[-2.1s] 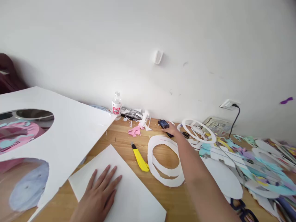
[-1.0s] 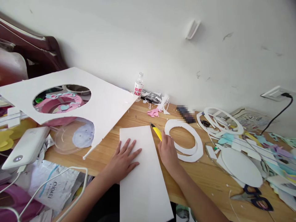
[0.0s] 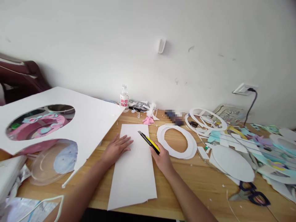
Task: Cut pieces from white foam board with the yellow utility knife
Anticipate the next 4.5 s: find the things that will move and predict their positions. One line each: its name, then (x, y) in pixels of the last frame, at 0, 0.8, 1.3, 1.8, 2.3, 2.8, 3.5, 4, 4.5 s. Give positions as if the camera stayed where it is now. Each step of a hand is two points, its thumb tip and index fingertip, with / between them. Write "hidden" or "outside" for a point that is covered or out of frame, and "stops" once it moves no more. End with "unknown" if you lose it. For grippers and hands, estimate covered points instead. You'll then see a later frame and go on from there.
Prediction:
yellow utility knife: (150, 143) (152, 174) (156, 212) (234, 221) hidden hidden hidden hidden hidden
rectangular white foam board: (134, 164) (135, 166) (134, 164) (125, 180) (97, 153) (127, 142) (162, 158) (186, 191) (188, 192)
white foam ring: (176, 140) (176, 140) (176, 140) (176, 140) (177, 142) (156, 165) (203, 125) (150, 132) (150, 150)
white foam ring: (178, 142) (178, 142) (178, 142) (178, 142) (181, 148) (162, 166) outside stops
left hand: (130, 148)/(134, 141) (126, 171)/(129, 156) (128, 206)/(135, 179) outside/(129, 213) (44, 207)/(41, 181) (69, 184)/(72, 168) (129, 160)/(133, 154) (131, 168)/(136, 163) (131, 167)/(137, 161)
right hand: (152, 147)/(152, 145) (148, 154)/(147, 144) (153, 158)/(150, 150) (215, 195)/(213, 186) (171, 158)/(167, 151) (172, 193)/(165, 188) (217, 187)/(208, 169) (154, 171)/(144, 160) (153, 176)/(142, 161)

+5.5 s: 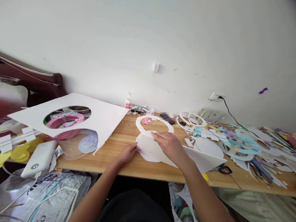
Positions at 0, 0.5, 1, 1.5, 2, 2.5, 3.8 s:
yellow utility knife: (205, 177) (205, 177) (205, 177) (205, 177) (191, 157) (175, 155) (135, 134)
rectangular white foam board: (178, 155) (176, 152) (135, 185) (145, 184) (147, 170) (148, 158) (146, 161)
white foam ring: (154, 126) (156, 125) (174, 134) (168, 146) (165, 136) stops
left hand: (140, 149)/(142, 150) (138, 146)/(141, 146) (87, 171)/(89, 166) (105, 165)/(105, 157) unknown
right hand: (157, 140)/(150, 134) (170, 139)/(159, 130) (178, 155)/(172, 147) (160, 157)/(157, 154) (189, 159)/(192, 154) (178, 165)/(180, 156) (137, 139)/(138, 133)

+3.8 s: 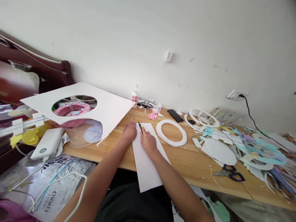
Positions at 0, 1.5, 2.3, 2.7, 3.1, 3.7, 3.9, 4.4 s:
yellow utility knife: (141, 129) (144, 129) (170, 155) (161, 163) (137, 157) (130, 148) (125, 147) (113, 149)
rectangular white foam board: (149, 155) hidden (136, 153) (138, 151) (137, 137) stops
right hand: (142, 133)/(143, 127) (142, 134)/(143, 127) (167, 161)/(166, 155) (158, 167)/(155, 158) (140, 158)/(134, 150) (138, 150)/(133, 143) (137, 149)/(132, 142) (136, 149)/(131, 143)

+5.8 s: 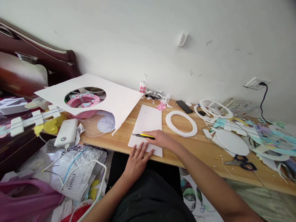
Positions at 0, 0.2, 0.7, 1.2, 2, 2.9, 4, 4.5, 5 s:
yellow utility knife: (146, 136) (146, 136) (146, 136) (146, 137) (145, 137) (144, 136) (157, 140) (166, 142) (214, 160)
rectangular white foam board: (148, 128) (147, 128) (148, 129) (148, 129) hidden (152, 128) (157, 128) (158, 128) (160, 138)
right hand: (148, 140)/(142, 133) (148, 139)/(142, 133) (147, 139)/(142, 133) (147, 141)/(142, 134) (147, 141)/(142, 134) (147, 139)/(141, 135) (158, 143)/(151, 138) (169, 147)/(161, 140) (216, 166)/(207, 153)

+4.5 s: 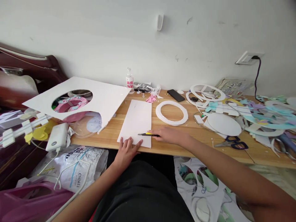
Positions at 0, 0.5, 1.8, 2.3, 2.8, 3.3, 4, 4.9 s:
yellow utility knife: (150, 134) (197, 146) (201, 134) stops
rectangular white foam board: (137, 121) (140, 133) stops
white foam ring: (172, 113) (172, 113) (172, 113) (171, 110) (173, 97) (168, 106) (171, 108) (171, 107)
small white foam strip: hidden (132, 142) (137, 141) (186, 123) (180, 118) (173, 119) stops
right hand: (155, 138)/(148, 133) (199, 151)/(191, 140) (143, 156)/(144, 137) (196, 130)/(199, 126) (190, 122)/(189, 118) (184, 120)/(186, 110) (183, 120)/(180, 113) (187, 120)/(182, 112)

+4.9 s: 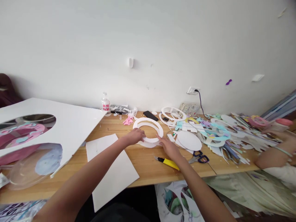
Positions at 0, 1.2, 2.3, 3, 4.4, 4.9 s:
white foam ring: (148, 130) (156, 117) (150, 114) (151, 120) (149, 116) (149, 117)
small white foam strip: (149, 144) (138, 139) (147, 137) stops
left hand: (145, 141)/(143, 140) (149, 126)/(152, 126) (147, 126)/(149, 126) (147, 126)/(154, 126) (144, 127)/(151, 124) (144, 127)/(151, 124)
right hand: (162, 143)/(157, 135) (149, 138)/(149, 138) (145, 145)/(146, 142) (147, 146)/(148, 144) (148, 158)/(146, 149) (147, 158)/(146, 151)

